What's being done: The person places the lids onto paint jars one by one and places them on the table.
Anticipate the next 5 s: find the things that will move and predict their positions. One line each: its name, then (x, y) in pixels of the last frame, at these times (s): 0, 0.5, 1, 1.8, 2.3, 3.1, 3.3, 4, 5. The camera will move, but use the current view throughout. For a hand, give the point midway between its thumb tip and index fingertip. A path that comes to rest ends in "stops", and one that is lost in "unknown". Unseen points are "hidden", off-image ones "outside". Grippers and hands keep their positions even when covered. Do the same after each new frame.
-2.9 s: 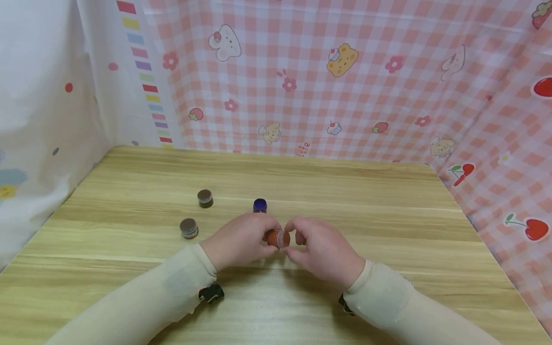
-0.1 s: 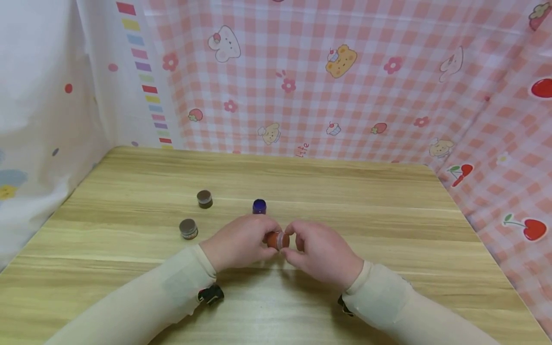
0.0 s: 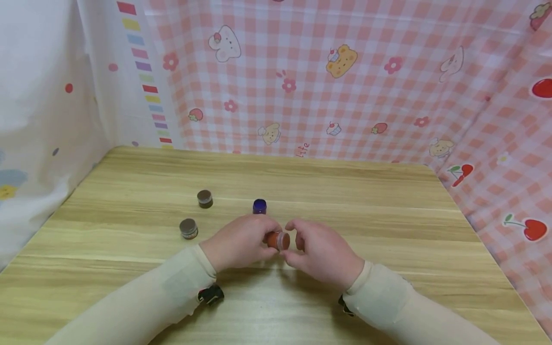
orange paint jar: (273, 240) (274, 241) (274, 240) (273, 241) (274, 238) (274, 237) (274, 236) (272, 236) (237, 231)
left hand: (275, 245) (275, 246) (275, 246) (275, 245) (277, 243) (277, 241) (277, 241) (279, 237) (240, 232)
right hand: (283, 243) (282, 244) (283, 243) (282, 242) (282, 243) (282, 239) (281, 240) (277, 237) (313, 222)

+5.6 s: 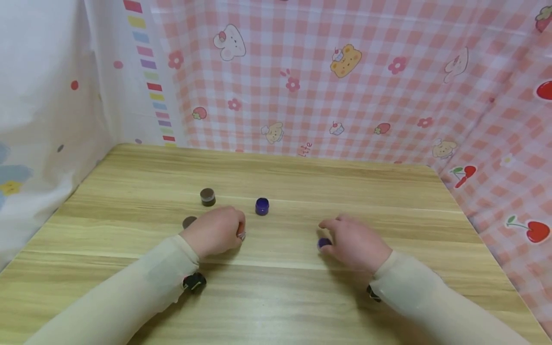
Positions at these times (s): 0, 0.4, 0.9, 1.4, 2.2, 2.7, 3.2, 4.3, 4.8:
purple paint jar: (262, 206) (262, 206) (262, 206) (265, 207) (268, 210) (268, 209) (267, 210) (282, 214) (282, 218)
purple jar lid: (324, 243) (325, 241) (323, 241) (322, 242) (321, 242) (322, 242) (322, 242) (300, 213) (294, 216)
left hand: (239, 235) (248, 233) (260, 203) (264, 211) (265, 210) (266, 210) (266, 211) (284, 219) (288, 222)
right hand: (317, 235) (319, 241) (322, 243) (324, 242) (325, 239) (325, 240) (325, 239) (292, 213) (287, 217)

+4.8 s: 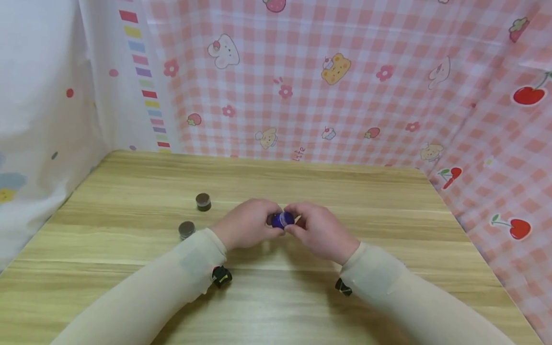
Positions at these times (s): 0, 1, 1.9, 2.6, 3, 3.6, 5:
right hand: (281, 220) (282, 226) (288, 224) (289, 225) stops

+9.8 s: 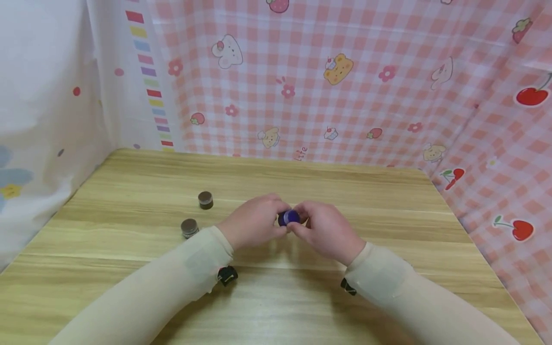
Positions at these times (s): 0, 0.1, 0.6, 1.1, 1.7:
purple paint jar: (284, 218) (284, 218) (266, 204) (247, 198) (242, 202)
purple jar lid: (292, 218) (291, 216) (270, 202) (248, 193) (242, 197)
left hand: (289, 222) (288, 220) (271, 206) (252, 201) (244, 203)
right hand: (288, 221) (287, 219) (298, 207) (316, 203) (328, 201)

